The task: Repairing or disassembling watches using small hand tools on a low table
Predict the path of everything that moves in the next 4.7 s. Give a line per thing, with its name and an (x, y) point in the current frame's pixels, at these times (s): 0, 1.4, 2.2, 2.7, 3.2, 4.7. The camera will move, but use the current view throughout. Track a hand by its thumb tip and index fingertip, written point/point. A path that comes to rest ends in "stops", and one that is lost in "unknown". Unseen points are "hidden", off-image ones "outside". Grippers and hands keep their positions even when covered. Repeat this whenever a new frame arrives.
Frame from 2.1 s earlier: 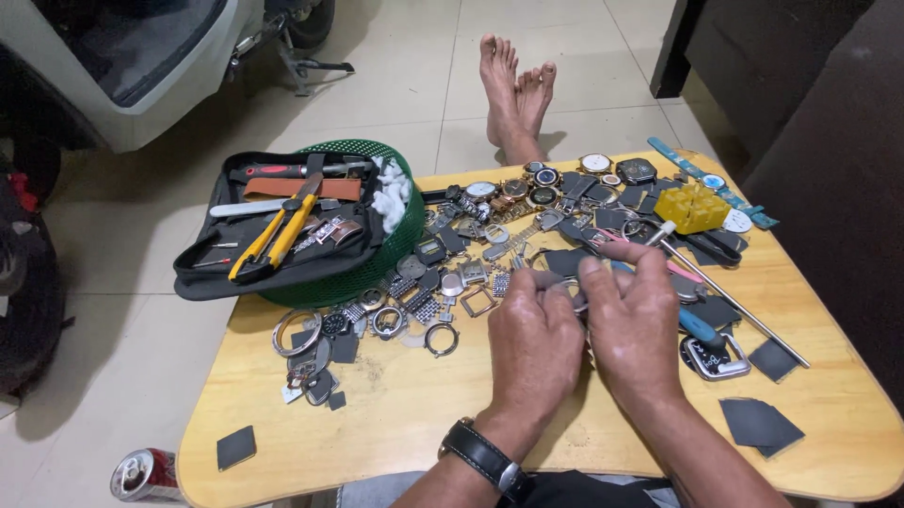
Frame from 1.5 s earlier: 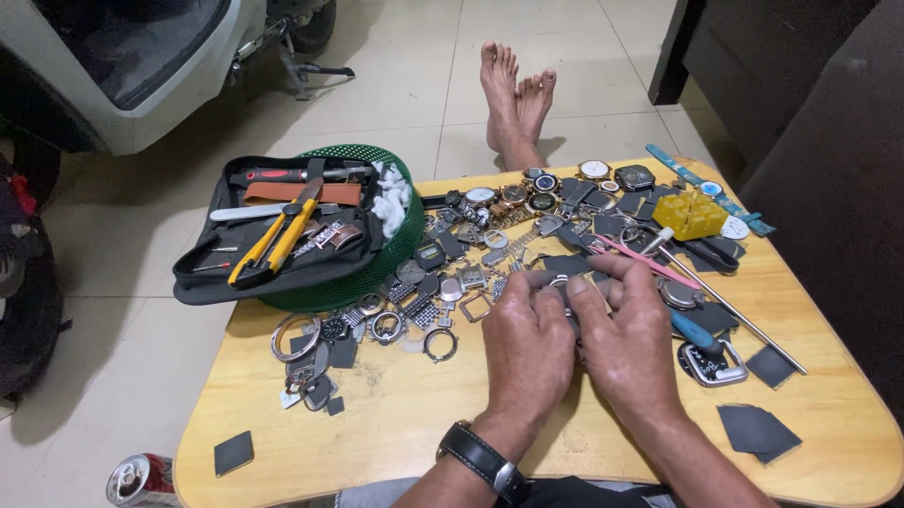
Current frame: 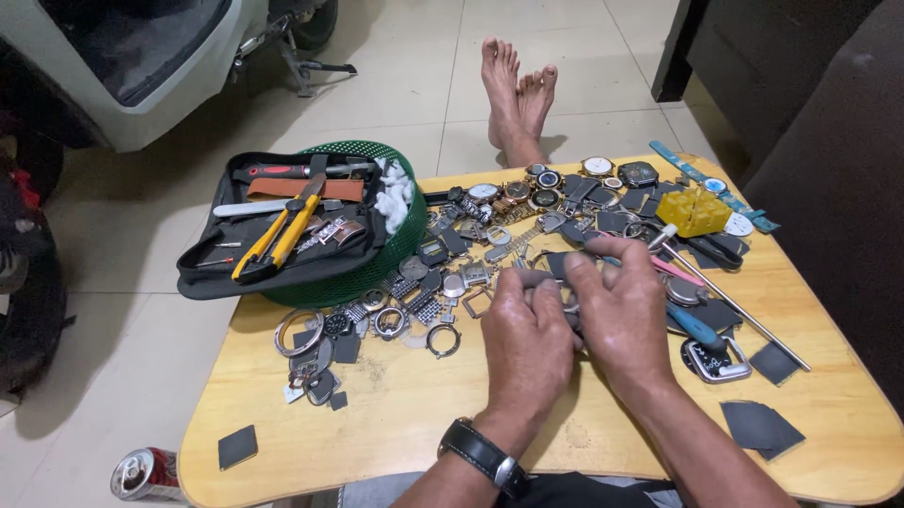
right hand: (572, 260)/(586, 245) (565, 278)/(571, 264) (570, 260)/(587, 254) (562, 270)/(570, 264) (571, 263)/(580, 255) (564, 269)/(582, 252)

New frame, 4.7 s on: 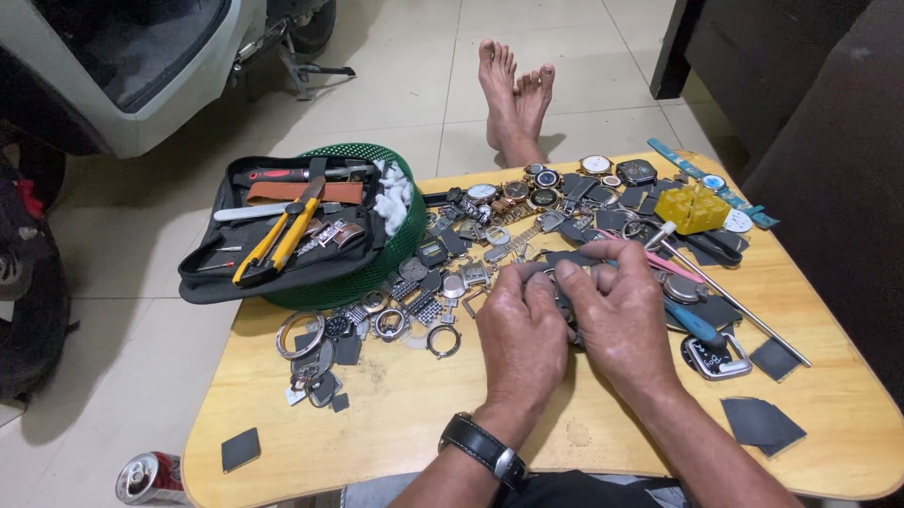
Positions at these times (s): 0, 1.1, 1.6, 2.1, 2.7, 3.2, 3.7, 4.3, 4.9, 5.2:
right hand: (564, 266)/(583, 249) (567, 260)/(580, 258) (578, 246)/(588, 238) (561, 265)/(573, 251) (558, 274)/(570, 258) (578, 261)/(581, 242) (565, 285)/(579, 258) (554, 274)/(565, 256) (572, 261)/(586, 236) (579, 257)/(593, 241)

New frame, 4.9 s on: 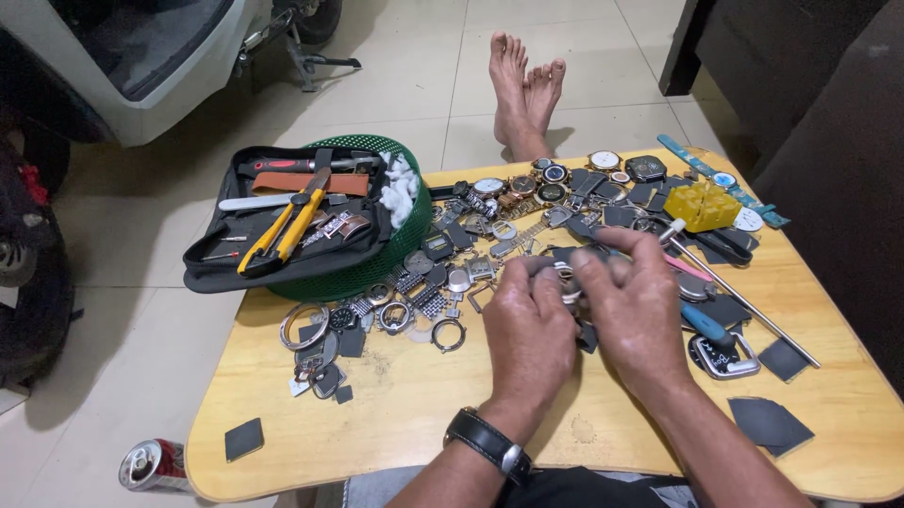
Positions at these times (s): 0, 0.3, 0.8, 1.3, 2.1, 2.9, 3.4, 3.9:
round silver watch case: (566, 282) (573, 284) (581, 292) (564, 281) (580, 291) (566, 282) (581, 291) (584, 294)
left hand: (546, 274)/(559, 266) (551, 273)/(561, 267) (552, 278)/(568, 274) (547, 271)/(556, 275) (558, 278)/(567, 284) (545, 272)/(559, 269) (564, 279)/(576, 277) (558, 279)/(571, 277)
right hand: (581, 257)/(595, 232) (588, 254)/(602, 238) (590, 250)/(605, 236) (570, 273)/(583, 245) (582, 256)/(594, 244) (568, 284)/(581, 249) (586, 260)/(595, 254) (582, 258)/(594, 243)

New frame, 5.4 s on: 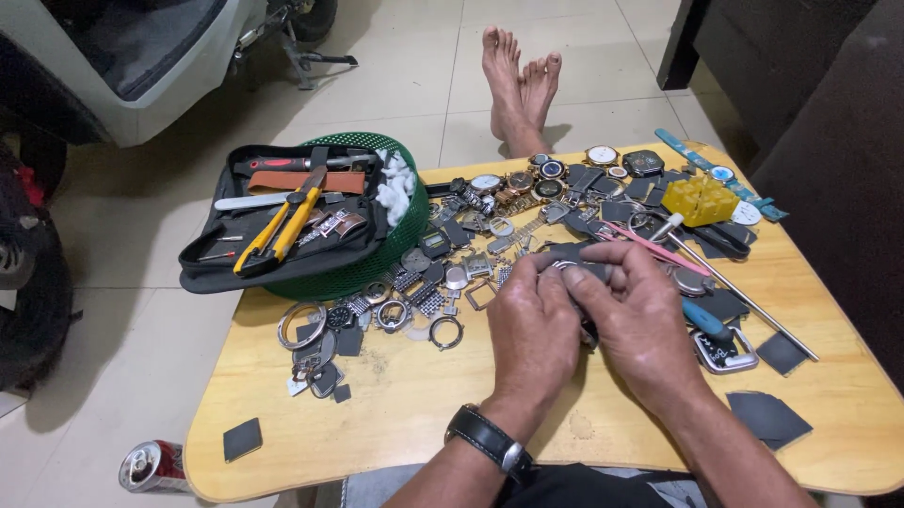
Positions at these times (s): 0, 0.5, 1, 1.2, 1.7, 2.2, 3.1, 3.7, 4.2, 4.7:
round silver watch case: (564, 277) (582, 284) (584, 288) (579, 289) (577, 287) (581, 285) (577, 284) (585, 284) stops
left hand: (546, 270)/(562, 260) (554, 274)/(568, 274) (553, 272)/(565, 273) (553, 272)/(563, 270) (550, 269)/(561, 270) (560, 272)/(566, 278) (555, 270)/(562, 272) (561, 275)/(576, 270) (562, 278)/(576, 266) (565, 280)/(576, 278)
right hand: (571, 273)/(583, 251) (594, 248)/(608, 231) (592, 250)/(606, 236) (579, 262)/(597, 241) (576, 266)/(594, 243) (585, 250)/(598, 239) (581, 257)/(600, 231) (597, 250)/(610, 232) (600, 259)/(614, 240) (598, 250)/(614, 233)

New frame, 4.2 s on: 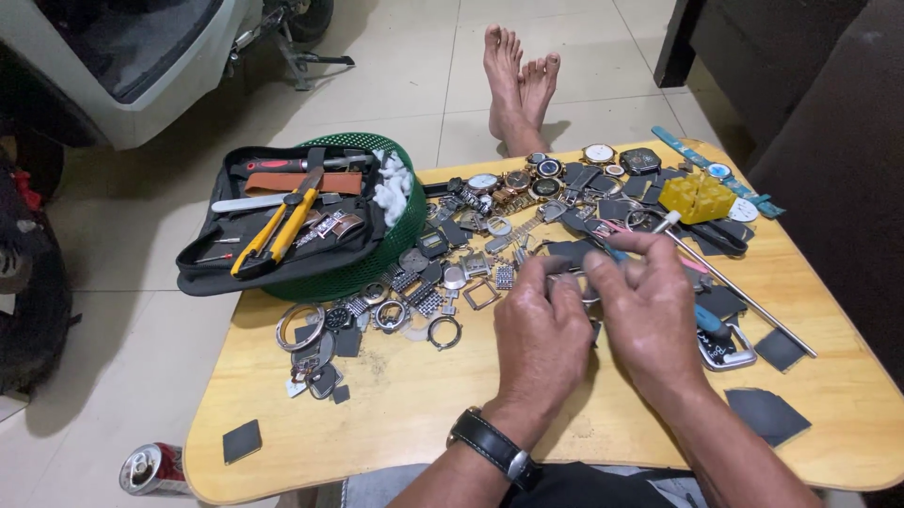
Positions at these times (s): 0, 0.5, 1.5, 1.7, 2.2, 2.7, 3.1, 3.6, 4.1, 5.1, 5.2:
right hand: (597, 259)/(611, 239) (595, 250)/(611, 232) (592, 247)/(597, 247) (593, 248)/(600, 248) (577, 253)/(584, 247) (583, 251)/(592, 248) (583, 261)/(594, 257) (589, 256)/(606, 239) (582, 261)/(584, 240) (575, 262)/(589, 234) (580, 269)/(594, 241)

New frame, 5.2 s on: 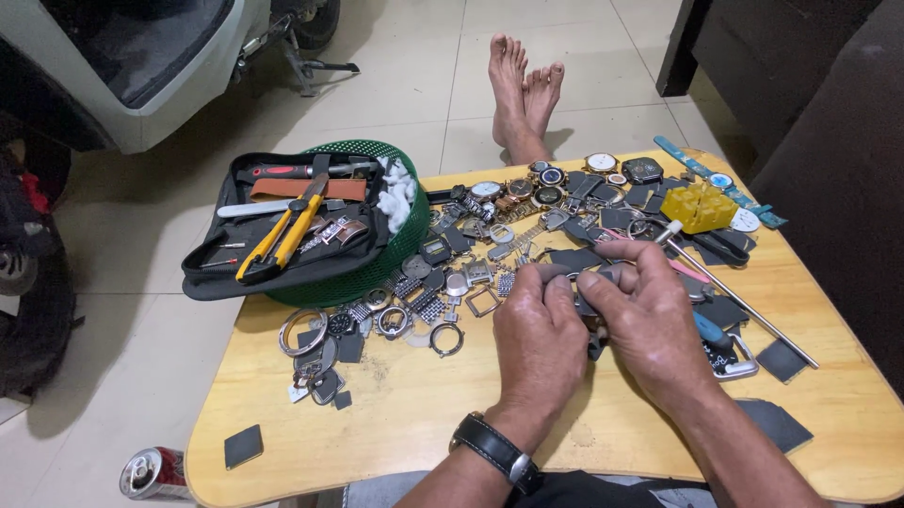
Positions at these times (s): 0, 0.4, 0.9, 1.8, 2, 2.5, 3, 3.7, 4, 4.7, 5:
round silver watch case: (579, 292) (579, 290) (578, 286) (576, 286) (561, 276) (566, 287) (564, 284) (572, 289) stops
right hand: (582, 278)/(596, 250) (587, 265)/(598, 247) (587, 260)/(599, 244) (590, 261)/(602, 243) (569, 268)/(585, 244) (576, 263)/(594, 243) (571, 270)/(591, 243) (578, 261)/(591, 243) (578, 266)/(580, 256) stops

